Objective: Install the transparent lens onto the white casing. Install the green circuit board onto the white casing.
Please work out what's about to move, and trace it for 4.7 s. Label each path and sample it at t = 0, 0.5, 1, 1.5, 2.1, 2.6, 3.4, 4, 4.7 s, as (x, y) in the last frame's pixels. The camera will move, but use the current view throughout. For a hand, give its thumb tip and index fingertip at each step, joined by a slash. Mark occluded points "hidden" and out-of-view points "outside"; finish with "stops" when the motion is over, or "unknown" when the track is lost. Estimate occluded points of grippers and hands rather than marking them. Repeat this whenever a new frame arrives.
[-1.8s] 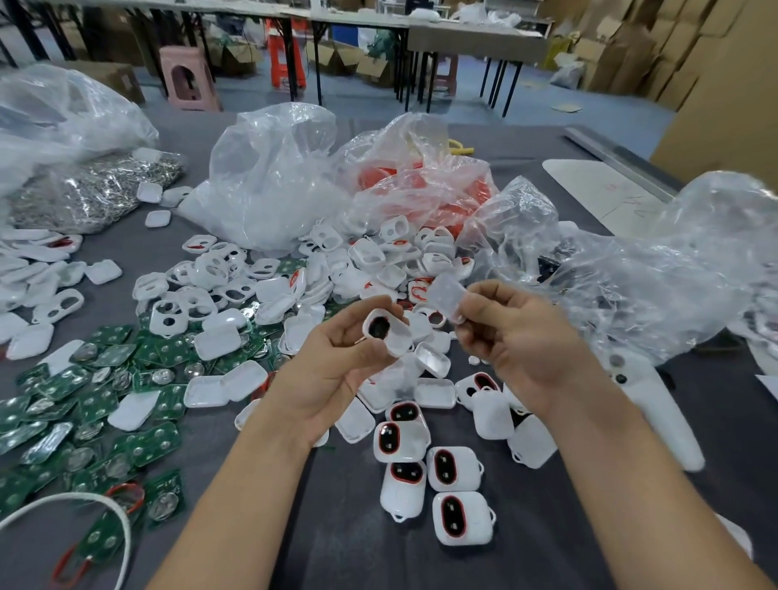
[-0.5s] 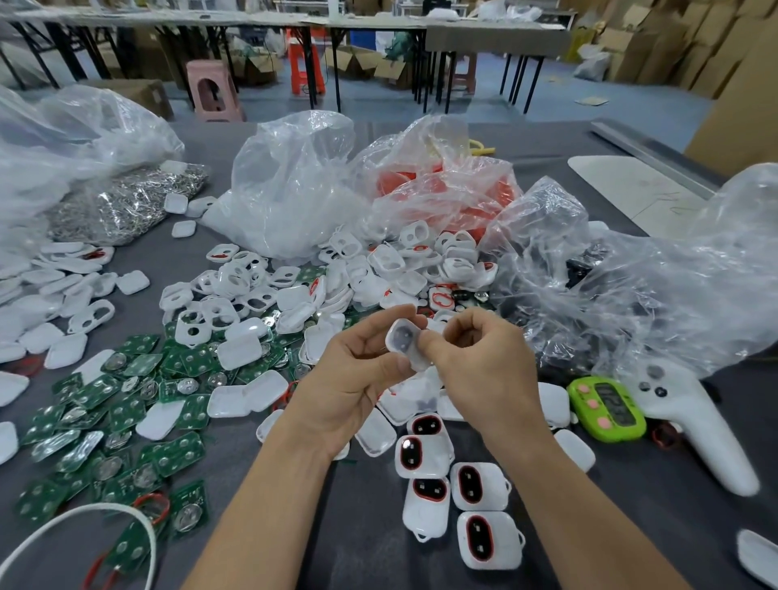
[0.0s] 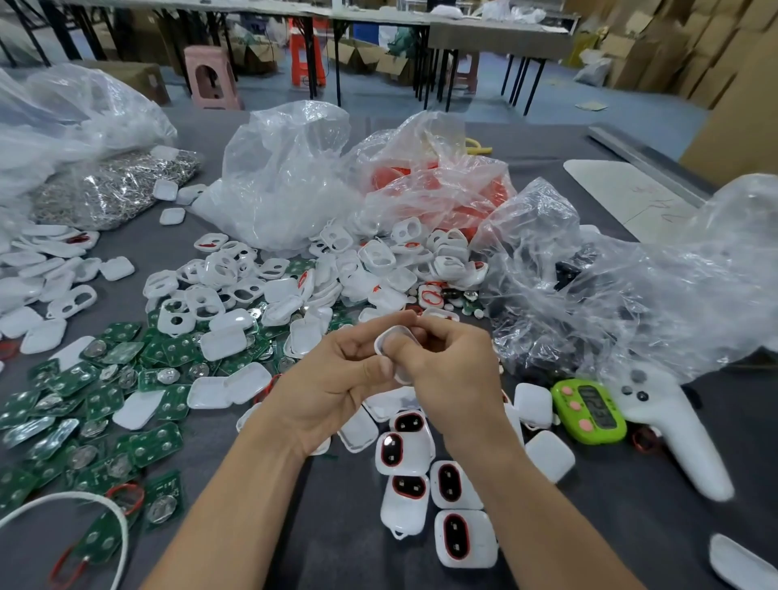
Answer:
white casing with black and red button: (394, 346) (394, 341) (335, 302) (304, 293) (258, 287) (236, 288) (246, 289) (262, 292) (267, 293)
translucent lens insert: (393, 342) (393, 337) (335, 301) (304, 292) (258, 286) (236, 287) (246, 288) (262, 291) (267, 292)
left hand: (405, 365)/(422, 320) (395, 342)/(410, 308) (323, 296)/(350, 284) (287, 289)/(315, 275) (243, 286)/(264, 273) (218, 286)/(248, 270) (229, 284)/(257, 269) (248, 285)/(269, 270) (252, 286)/(273, 271)
right hand: (386, 339)/(387, 330) (389, 354)/(388, 337) (425, 300)/(412, 290) (392, 296)/(390, 289) (347, 297)/(343, 307) (313, 326)/(316, 313) (371, 313)/(353, 319) (365, 302)/(374, 265) (338, 313)/(340, 316)

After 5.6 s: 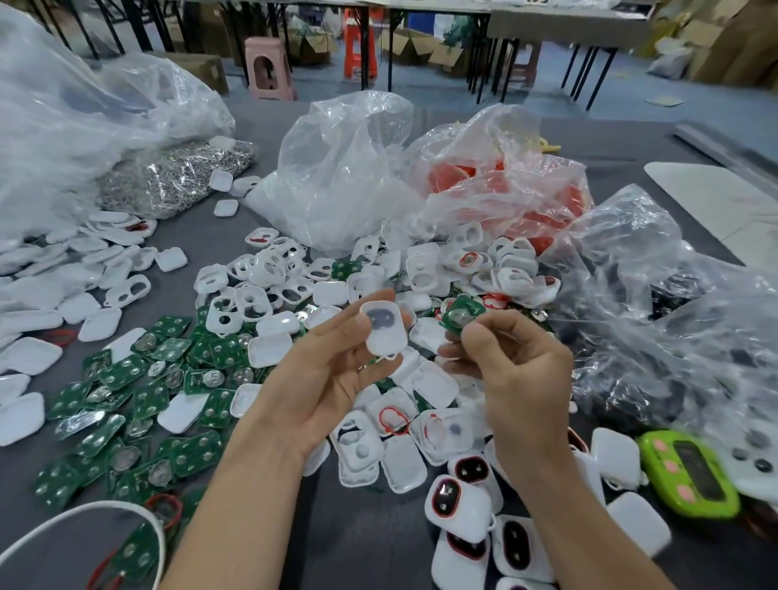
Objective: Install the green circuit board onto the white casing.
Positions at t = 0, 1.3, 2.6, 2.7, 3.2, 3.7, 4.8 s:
white casing with black and red button: (384, 328) (351, 328) (338, 332) (341, 335) (360, 344) (361, 346) (413, 372)
translucent lens insert: (384, 327) (351, 327) (338, 331) (341, 334) (360, 343) (361, 345) hidden
green circuit board: (462, 314) (442, 416) hidden hidden hidden (419, 433) (415, 364)
left hand: (372, 316)/(392, 295) (337, 325)/(360, 303) (328, 328)/(350, 313) (330, 333)/(352, 315) (353, 341)/(373, 323) (355, 341)/(377, 323) (407, 351)/(436, 332)
right hand: (462, 330)/(463, 334) (440, 447)/(431, 407) (445, 584)/(408, 579) outside (436, 584)/(408, 578) (419, 438)/(417, 436) (418, 343)/(417, 339)

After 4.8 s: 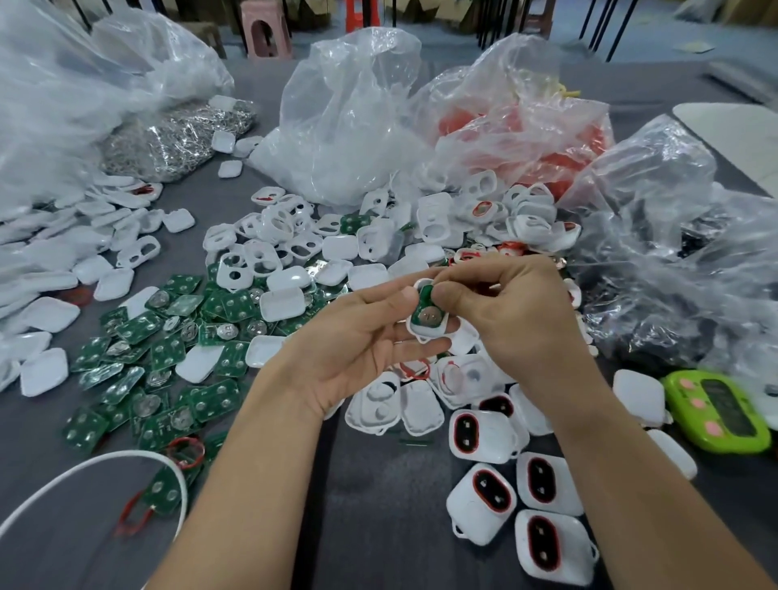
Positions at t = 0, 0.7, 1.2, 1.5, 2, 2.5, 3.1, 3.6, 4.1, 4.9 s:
white casing with black and red button: (427, 315) (425, 308) (425, 306) (426, 307) (426, 312) (423, 318) (425, 316) (406, 300) (382, 286) (361, 281)
green circuit board: (428, 308) (425, 304) (425, 301) (425, 302) (426, 307) (423, 313) (426, 310) (406, 298) (382, 284) (361, 279)
left hand: (420, 292)/(449, 274) (420, 295)/(447, 273) (424, 309)/(449, 276) (425, 314)/(451, 279) (423, 313)/(452, 290) (421, 313)/(449, 295) (421, 316)/(454, 292) (404, 294)/(426, 274) (372, 270)/(395, 257) (345, 264)/(367, 253)
right hand: (431, 287)/(430, 281) (425, 286)/(441, 257) (439, 289)/(435, 269) (437, 290)/(433, 274) (432, 295)/(426, 290) (428, 298)/(429, 289) (426, 321)/(417, 291) (467, 280)/(468, 259) (448, 273)/(444, 262) (414, 274)/(396, 263)

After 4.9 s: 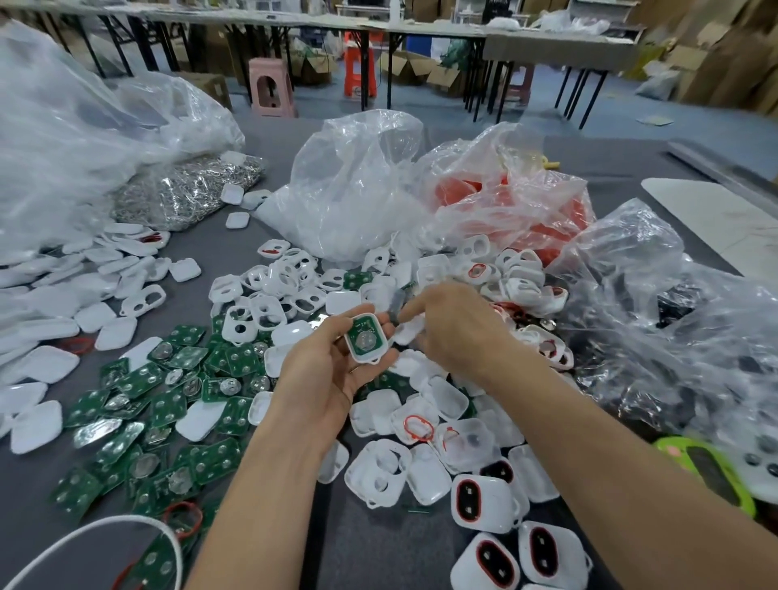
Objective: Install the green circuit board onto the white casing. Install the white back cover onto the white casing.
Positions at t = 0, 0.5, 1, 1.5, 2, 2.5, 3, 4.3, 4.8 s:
white casing with black and red button: (366, 338) (381, 342) (395, 345) (405, 348) (412, 353) (423, 345) (422, 349) (431, 372) (434, 380)
green circuit board: (366, 336) (381, 340) (395, 343) (403, 345) (410, 353) hidden hidden hidden hidden
white back cover: (410, 328) (440, 355) (435, 368) (437, 350) (427, 337) (426, 340) (423, 345) (431, 369) (434, 377)
left hand: (352, 322)/(372, 312) (362, 325)/(389, 316) (377, 329)/(404, 321) (392, 330)/(417, 322) (395, 331)/(426, 319) (413, 333)/(429, 317) (417, 341)/(433, 316) (417, 364)/(448, 344) (439, 362)/(457, 345)
right hand: (415, 331)/(398, 319) (438, 360)/(440, 349) (435, 378)/(426, 363) (435, 375)/(443, 339) (427, 341)/(438, 327) (413, 354)/(426, 351) (410, 355)/(426, 354) (440, 346)/(428, 342) (435, 352)/(438, 342)

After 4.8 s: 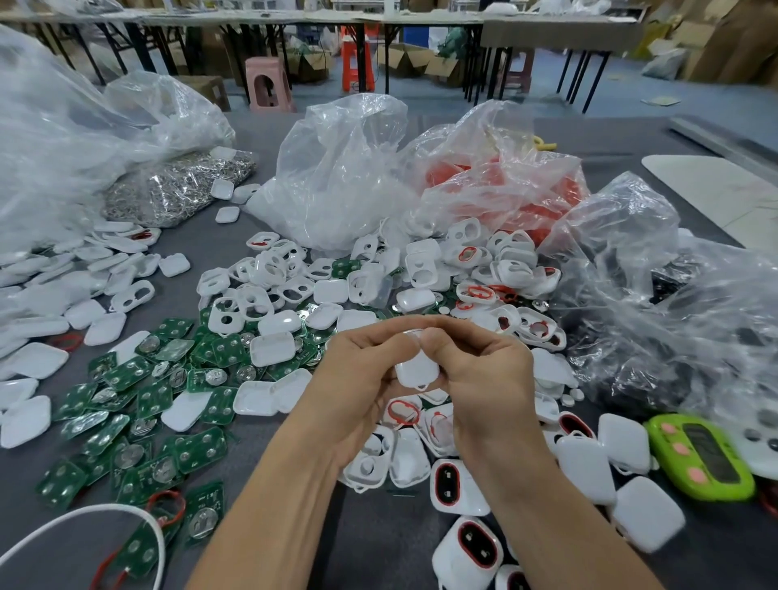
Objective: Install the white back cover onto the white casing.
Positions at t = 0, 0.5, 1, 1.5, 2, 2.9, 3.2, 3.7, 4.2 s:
white casing with black and red button: (417, 364) (411, 339) (425, 327) (420, 349) (427, 341) (435, 336) stops
white back cover: (417, 361) (413, 336) (425, 322) (419, 345) (427, 338) (435, 332) stops
left hand: (422, 345)/(440, 328) (404, 322)/(422, 304) (426, 331)/(439, 315) (427, 354)/(421, 289) (442, 343)/(429, 320) (443, 339)/(433, 319) (449, 347)/(443, 326) (443, 337)/(435, 327) (443, 345)/(438, 317)
right hand: (418, 336)/(420, 325) (413, 354)/(414, 327) (429, 343)/(425, 334) (435, 351)/(428, 319) (431, 345)/(426, 322) (431, 343)/(435, 324) (430, 348)/(437, 321) (427, 343)/(437, 322) (443, 344)/(452, 321)

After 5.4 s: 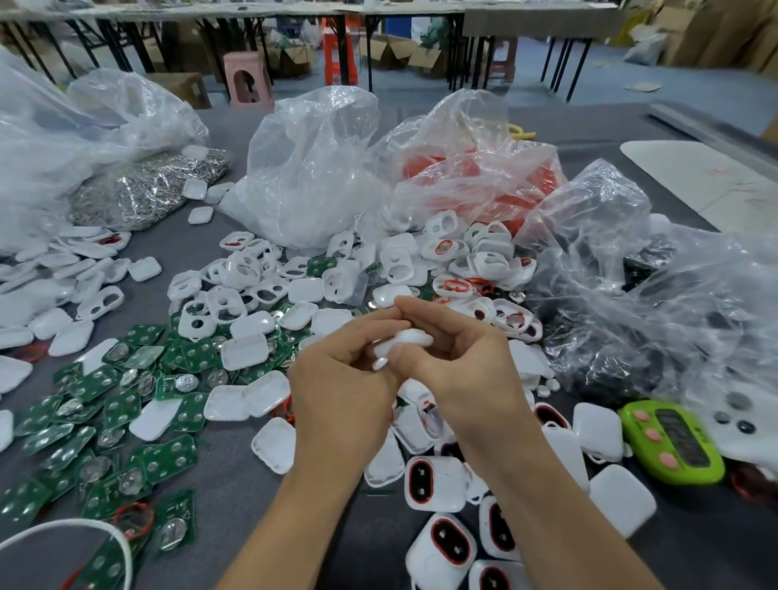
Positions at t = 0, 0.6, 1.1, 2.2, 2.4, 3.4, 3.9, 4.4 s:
white casing with black and red button: (401, 347) (410, 324) (393, 333) (394, 338) (397, 339) (410, 331) (398, 333) (396, 332)
white back cover: (402, 341) hidden hidden hidden hidden (415, 327) (402, 328) (406, 315)
left hand: (417, 355)/(417, 316) (395, 329)/(388, 287) (394, 333)/(388, 309) (390, 341)/(388, 327) (395, 344)/(394, 328) (409, 340)/(403, 309) (396, 337)/(398, 308) (391, 333)/(401, 304)
right hand: (390, 356)/(397, 305) (412, 339)/(395, 314) (406, 340)/(383, 312) (411, 354)/(405, 333) (414, 354)/(405, 334) (416, 342)/(408, 316) (402, 351)/(402, 316) (415, 322)/(411, 315)

